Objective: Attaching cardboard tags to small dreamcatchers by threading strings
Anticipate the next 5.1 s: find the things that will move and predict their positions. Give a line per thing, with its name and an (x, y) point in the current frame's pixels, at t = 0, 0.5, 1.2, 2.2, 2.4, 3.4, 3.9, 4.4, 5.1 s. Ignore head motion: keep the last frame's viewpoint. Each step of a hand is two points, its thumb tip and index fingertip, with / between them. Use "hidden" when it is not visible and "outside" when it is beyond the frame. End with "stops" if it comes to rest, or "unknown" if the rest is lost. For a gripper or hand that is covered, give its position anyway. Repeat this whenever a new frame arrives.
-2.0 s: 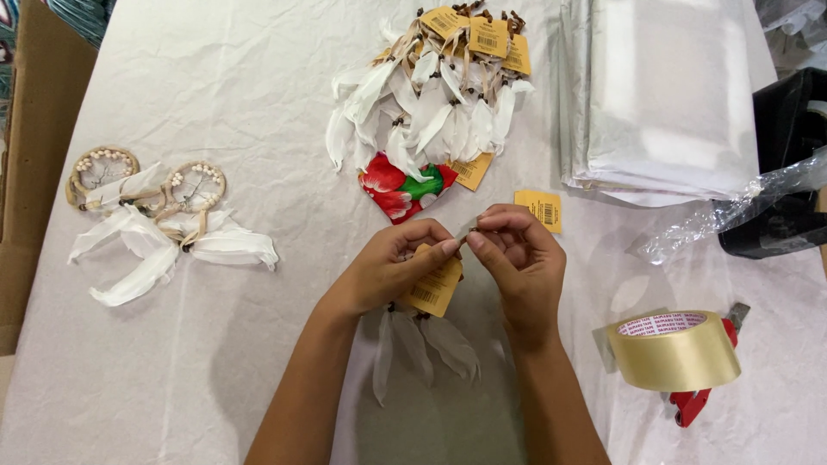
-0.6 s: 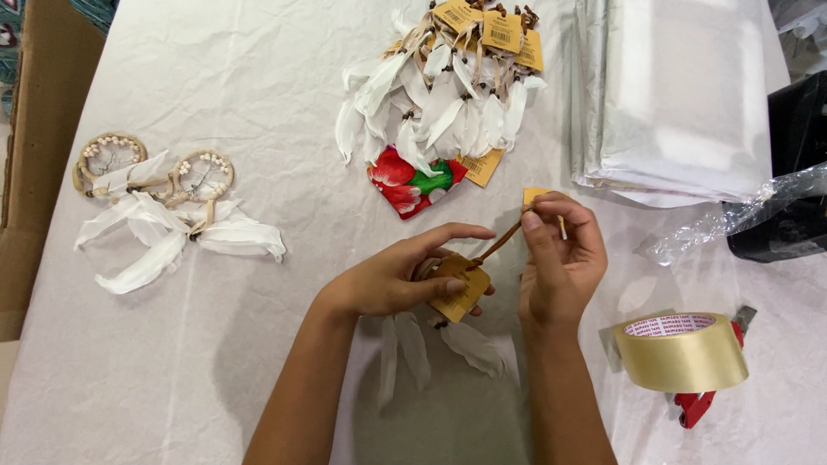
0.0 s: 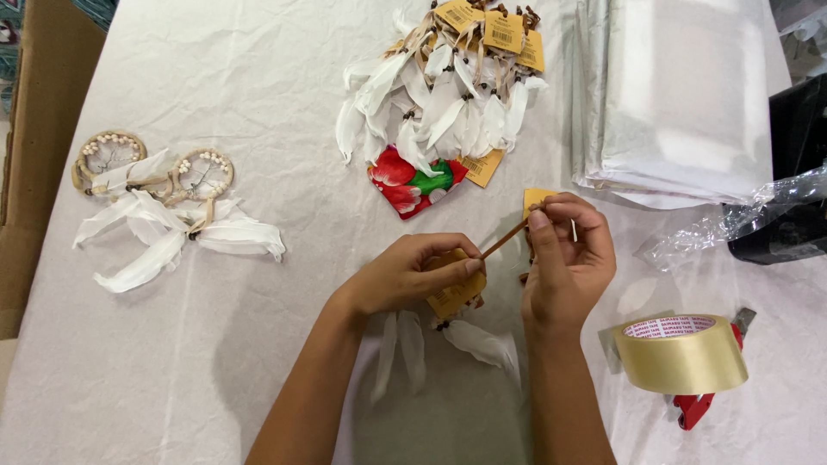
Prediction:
white feather dreamcatcher with tag and cord: (450, 289) (446, 289) (446, 276) (450, 276) (450, 276) (376, 205) (426, 224) (436, 231) (422, 254)
left hand: (482, 271)/(487, 274) (487, 262)/(490, 275) (467, 260)/(478, 233) (470, 256)/(470, 245) (473, 253)/(477, 256) (356, 168)/(367, 164) (409, 188)/(422, 169) (432, 197)/(433, 156) (407, 187)/(409, 151)
right hand: (535, 215)/(553, 212) (524, 214)/(545, 204) (544, 207)/(557, 184) (468, 233)/(472, 237) (465, 232)/(464, 238) (458, 395)/(442, 404) (454, 234)/(449, 210) (453, 238)/(453, 232) (444, 260)/(445, 257)

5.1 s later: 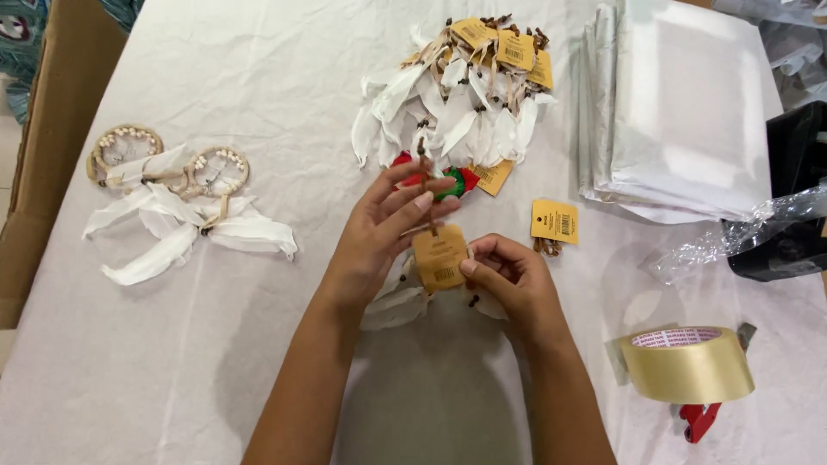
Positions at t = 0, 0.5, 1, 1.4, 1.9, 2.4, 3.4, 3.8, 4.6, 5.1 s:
white feather dreamcatcher with tag and cord: (438, 262) (532, 212) (520, 215) (543, 158) (498, 77) stops
white feather dreamcatcher with beaded hoop: (218, 173) (218, 173) (218, 173) (218, 173) (218, 173) (218, 173) (218, 173) (284, 214) (473, 255) (492, 263)
yellow cardboard tag: (554, 221) (554, 221) (554, 221) (554, 221) (554, 221) (553, 228) (530, 229) (508, 232) (480, 240) (484, 244)
left hand: (429, 195)/(429, 161) (471, 307)/(450, 350) (332, 182)/(357, 211) (198, 180)/(217, 203) (160, 191)/(181, 213) outside/(40, 234) (259, 196)/(230, 177) (306, 216)/(257, 199) (465, 252)/(459, 206) (452, 274)/(450, 246)
right hand: (459, 269)/(459, 267) (559, 219)/(565, 221) (542, 219)/(563, 211) (559, 174)/(572, 162) (539, 195)/(559, 156) (526, 234)/(574, 199) (557, 225)/(555, 214) (536, 223)/(532, 217) (477, 244)/(479, 237) (497, 241)/(494, 240)

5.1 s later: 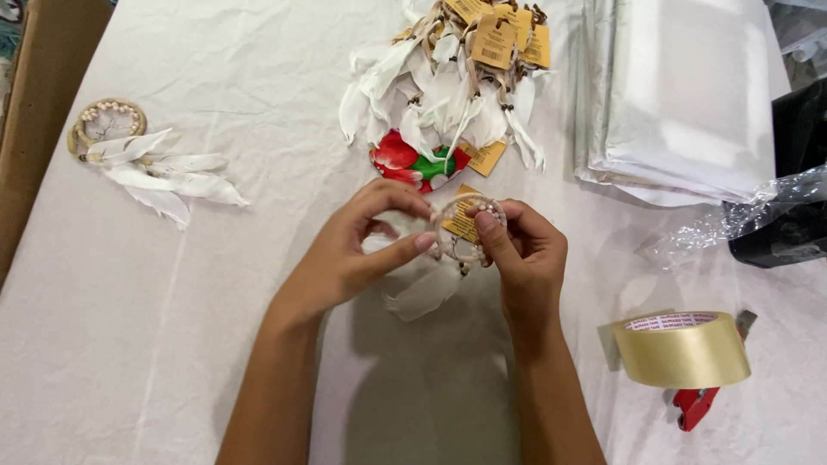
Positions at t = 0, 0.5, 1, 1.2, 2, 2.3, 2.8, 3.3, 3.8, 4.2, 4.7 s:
white feather dreamcatcher with beaded hoop: (470, 230) (441, 215) (352, 164) (334, 160) (351, 161) (402, 187) (332, 182) (299, 208) (346, 192) (392, 264) (413, 244)
left hand: (430, 244)/(431, 216) (445, 224)/(440, 215) (380, 171)/(378, 169) (365, 167)/(363, 167) (370, 172)/(363, 167) (417, 202)/(403, 195) (343, 171)/(357, 171) (242, 164)/(352, 222) (353, 154)/(407, 167) (421, 258)/(420, 270) (410, 224)/(415, 220)
right hand: (482, 213)/(480, 214) (421, 256)/(424, 225) (390, 308)/(389, 302) (391, 311)/(390, 342) (435, 296)/(432, 305) (457, 231)/(453, 211) (384, 311)/(396, 329) (460, 241)/(446, 218) (525, 202)/(515, 225) (528, 193)/(531, 189) (514, 207)/(508, 194)

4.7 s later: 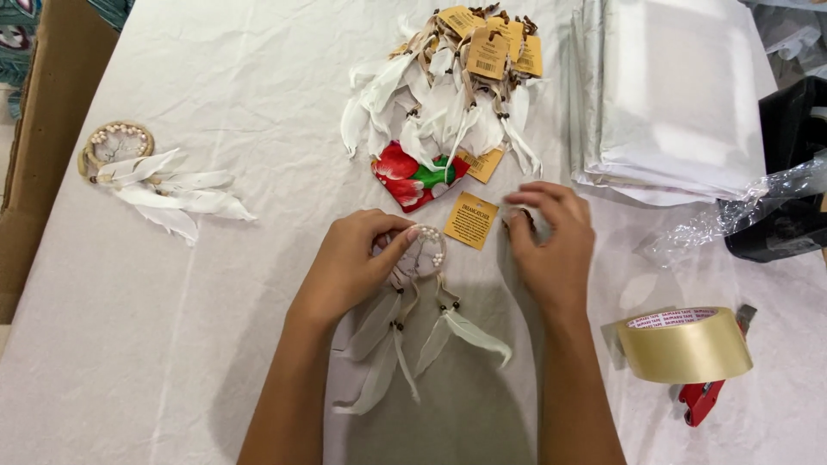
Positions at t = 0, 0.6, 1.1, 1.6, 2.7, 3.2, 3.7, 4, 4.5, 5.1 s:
white feather dreamcatcher with beaded hoop: (417, 252) (419, 253) (419, 257) (417, 254) (419, 237) (419, 236) (416, 230) (422, 235) (424, 247) (424, 254)
yellow cardboard tag: (470, 220) (469, 227) (446, 220) (448, 228) (443, 222) (427, 231) (414, 229) (419, 231) (425, 241) (419, 245)
brown knotted cord: (512, 222) (512, 222) (512, 222) (512, 222) (512, 222) (512, 222) (512, 222) (512, 222) (520, 248) (441, 242)
left hand: (414, 232)/(418, 229) (414, 235)/(417, 228) (432, 214)/(442, 246) (409, 214)/(412, 213) (414, 224)/(406, 210) (422, 214)/(419, 202) (408, 222)/(400, 202) (417, 224)/(407, 207) (415, 233)/(409, 217) (454, 240)/(455, 205)
right hand: (513, 213)/(507, 201) (482, 217)/(491, 196) (440, 237)/(435, 230) (462, 224)/(463, 213) (462, 221)/(469, 209) (439, 236)/(448, 226) (549, 227)/(546, 212) (529, 222)/(534, 220) (515, 225)/(526, 218) (444, 236)/(453, 218)

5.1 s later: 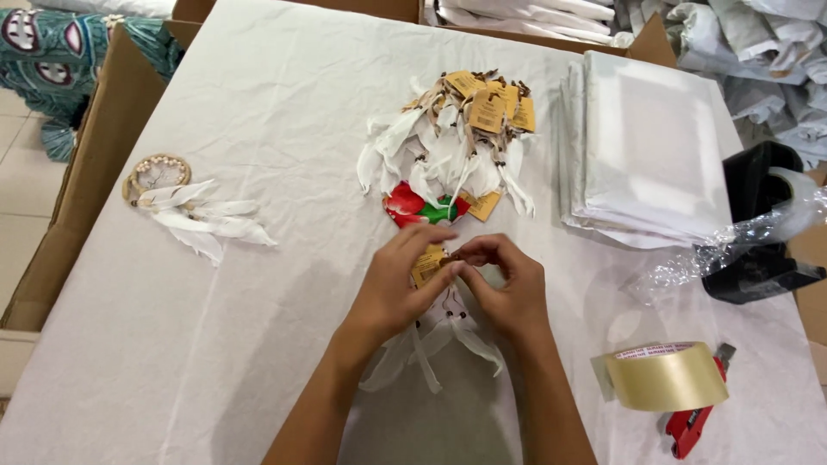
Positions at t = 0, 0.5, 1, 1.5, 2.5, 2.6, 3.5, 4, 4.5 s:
white feather dreamcatcher with beaded hoop: (433, 275) (430, 275) (430, 275) (430, 275) (440, 277) (440, 277) (444, 263) (438, 263) (436, 261)
yellow cardboard tag: (429, 266) (430, 267) (430, 267) (430, 267) (438, 270) (438, 269) (453, 257) (447, 262) (447, 255)
brown knotted cord: (454, 257) (439, 252) (448, 246) (456, 241) (482, 242) (476, 244) hidden hidden (491, 237)
left hand: (459, 264)/(460, 234) (445, 259)/(443, 243) (442, 268)/(435, 258) (428, 256)/(424, 248) (440, 282)/(421, 250) (440, 281)/(422, 248) (444, 259)/(436, 233) (432, 245)/(435, 231) (435, 249)/(433, 232)
right hand: (449, 262)/(458, 246) (449, 257)/(456, 259) (476, 243)/(486, 250) (489, 235)/(488, 235) (470, 246)/(490, 245) (460, 252)/(478, 247) (455, 262)/(469, 248) (436, 260)/(450, 257) (475, 241)/(481, 241)

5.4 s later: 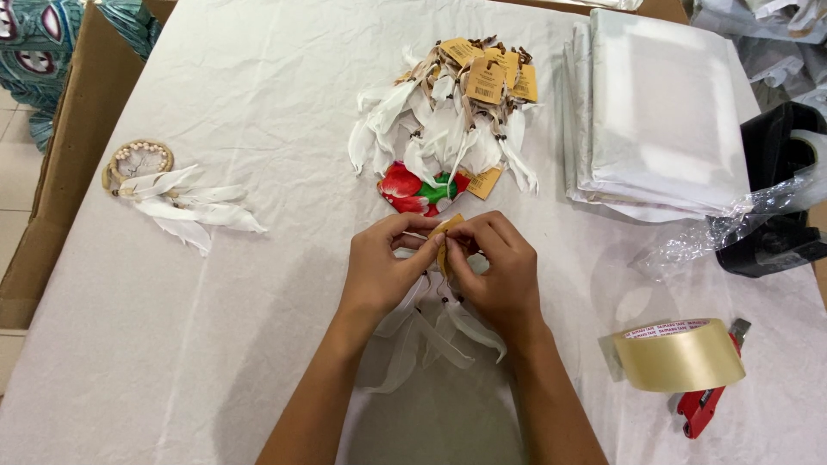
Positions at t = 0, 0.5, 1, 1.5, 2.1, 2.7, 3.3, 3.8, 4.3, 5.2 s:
white feather dreamcatcher with beaded hoop: (437, 254) (437, 255) (435, 259) (440, 253) (435, 261) (427, 248) (432, 247) (427, 251) (424, 252) (420, 256)
yellow cardboard tag: (447, 242) (446, 243) (441, 251) (447, 238) (439, 247) (433, 235) (439, 238) (434, 246) (429, 251) (427, 259)
brown knotted cord: (454, 236) hidden hidden hidden hidden (440, 242) (416, 223) (420, 227) (431, 228) (433, 236)
left hand: (445, 237)/(439, 217) (441, 236)/(438, 218) (444, 241)/(442, 225) (445, 251)/(440, 231) (440, 250)/(432, 235) (423, 243)/(420, 236) (399, 218)/(383, 214) (405, 217)/(399, 216) (418, 219)/(411, 210) (438, 218)/(423, 208)
right hand: (449, 235)/(448, 235) (452, 233)/(445, 231) (448, 238)/(445, 235) (452, 240)/(458, 232) (441, 247)/(446, 235) (439, 251)/(437, 240) (444, 243)/(448, 233) (451, 241)/(460, 230) (445, 240)/(442, 224) (438, 245)/(440, 234)

